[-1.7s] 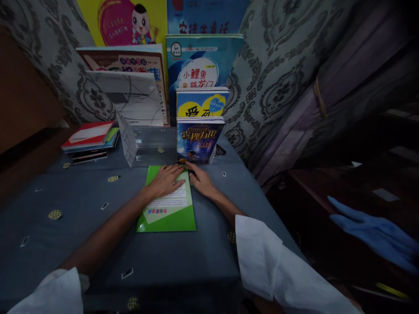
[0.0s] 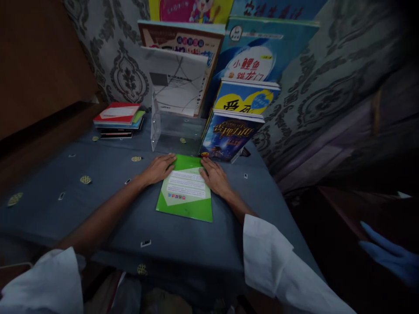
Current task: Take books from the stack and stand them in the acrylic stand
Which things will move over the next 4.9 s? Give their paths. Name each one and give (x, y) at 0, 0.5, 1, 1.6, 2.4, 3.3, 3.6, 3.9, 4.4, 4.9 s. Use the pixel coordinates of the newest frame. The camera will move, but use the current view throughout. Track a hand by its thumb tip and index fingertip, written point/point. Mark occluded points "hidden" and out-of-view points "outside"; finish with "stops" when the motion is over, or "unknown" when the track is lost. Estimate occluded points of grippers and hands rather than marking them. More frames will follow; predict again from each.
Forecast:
green and white thin book: (185, 188) (186, 188) (186, 187) (187, 189) (186, 187) (188, 187) (188, 187) (187, 187) (185, 186) (182, 201)
left hand: (173, 165)/(177, 158) (156, 214)/(168, 206) (153, 223)/(169, 210) (154, 223)/(167, 210) (155, 216)/(168, 212) (207, 172)/(210, 163) (206, 173)/(210, 164) (206, 173)/(210, 164) (207, 171)/(209, 168) (206, 191)/(212, 187)
right hand: (201, 168)/(200, 160) (200, 170)/(200, 161) (169, 187)/(163, 179) (166, 173)/(167, 161) (164, 218)/(155, 201) (163, 220)/(159, 201) (166, 220)/(159, 203) unknown

